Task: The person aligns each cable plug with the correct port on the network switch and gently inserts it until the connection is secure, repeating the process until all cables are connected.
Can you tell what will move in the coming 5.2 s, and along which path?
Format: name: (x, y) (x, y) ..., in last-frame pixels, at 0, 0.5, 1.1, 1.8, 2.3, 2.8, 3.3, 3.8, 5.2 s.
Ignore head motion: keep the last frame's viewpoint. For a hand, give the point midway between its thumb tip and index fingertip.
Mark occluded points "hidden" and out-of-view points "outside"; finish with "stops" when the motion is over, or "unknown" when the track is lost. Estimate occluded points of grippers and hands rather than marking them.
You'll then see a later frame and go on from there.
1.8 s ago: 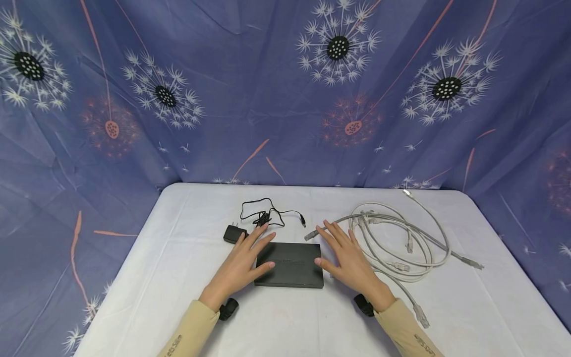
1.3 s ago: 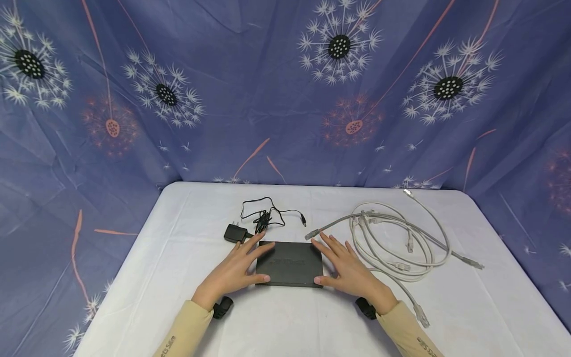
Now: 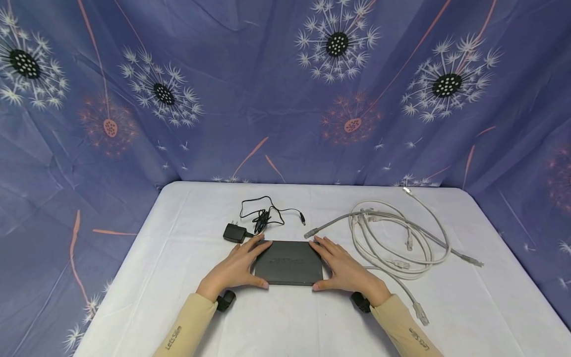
dark gray network switch: (289, 263) (289, 262) (292, 255) (292, 246) (292, 241) (292, 237) (293, 230) (290, 228) (271, 232)
left hand: (275, 264) (277, 262) (276, 254) (278, 240) (279, 234) (278, 235) (277, 227) (275, 222) (263, 216)
right hand: (317, 265) (317, 263) (321, 258) (323, 254) (324, 250) (324, 248) (322, 244) (316, 245) (299, 266)

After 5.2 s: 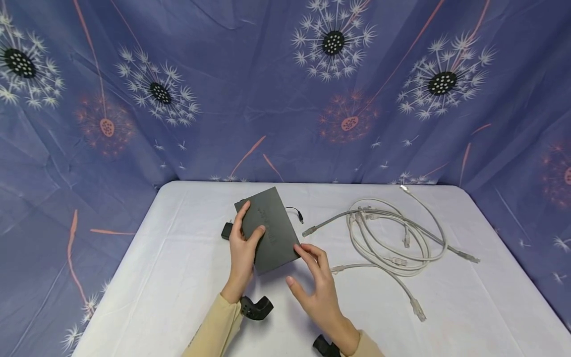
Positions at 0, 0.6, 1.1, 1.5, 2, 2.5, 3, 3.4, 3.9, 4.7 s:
dark gray network switch: (269, 230) (268, 233) (267, 236) (265, 238) (265, 240) (262, 241) (261, 243) (262, 245) stops
right hand: (297, 264) (295, 270) (294, 274) (296, 268) (297, 264) (314, 232) (317, 215) (314, 209) (312, 206) (304, 206)

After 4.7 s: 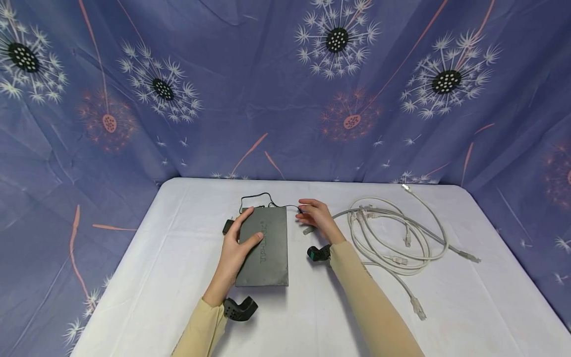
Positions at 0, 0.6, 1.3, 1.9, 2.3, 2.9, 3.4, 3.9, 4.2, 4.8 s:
right hand: (305, 204) (303, 210) (306, 211) (314, 209) (318, 208) (318, 208) (320, 209) (321, 211) (319, 214) (316, 215)

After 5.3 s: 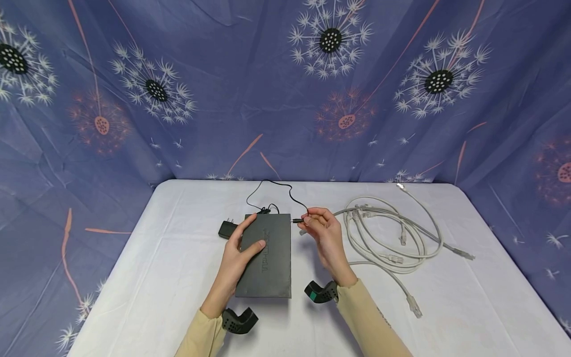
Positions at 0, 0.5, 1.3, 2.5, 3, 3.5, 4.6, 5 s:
right hand: (311, 216) (308, 217) (308, 219) (310, 219) (318, 220) (330, 225) (355, 246) (355, 254)

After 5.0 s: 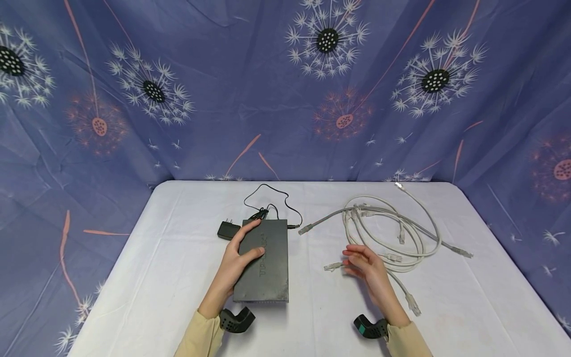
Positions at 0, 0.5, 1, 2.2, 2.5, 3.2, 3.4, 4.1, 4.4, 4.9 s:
short light gray ethernet cable: (390, 275) (390, 275) (387, 271) (390, 275) (391, 274) (391, 271) (390, 268) (384, 266) (364, 255) (373, 256)
right hand: (353, 253) (350, 258) (348, 258) (354, 259) (352, 257) (349, 253) (348, 252) (339, 251) (338, 247) (332, 245)

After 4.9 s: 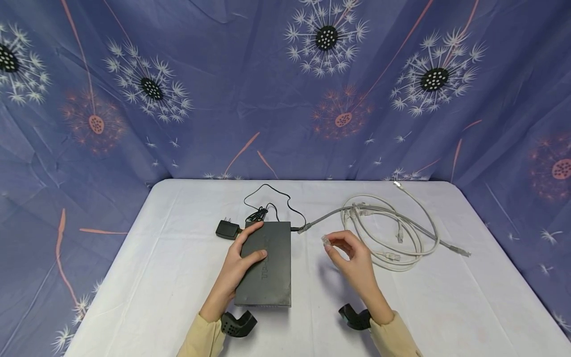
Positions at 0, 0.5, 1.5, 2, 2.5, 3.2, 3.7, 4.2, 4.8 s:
short light gray ethernet cable: (371, 253) (366, 252) (358, 249) (358, 249) (358, 248) (356, 244) (355, 241) (354, 239) (352, 236)
right hand: (331, 244) (321, 242) (312, 239) (313, 242) (312, 242) (311, 240) (309, 238) (311, 237) (317, 234)

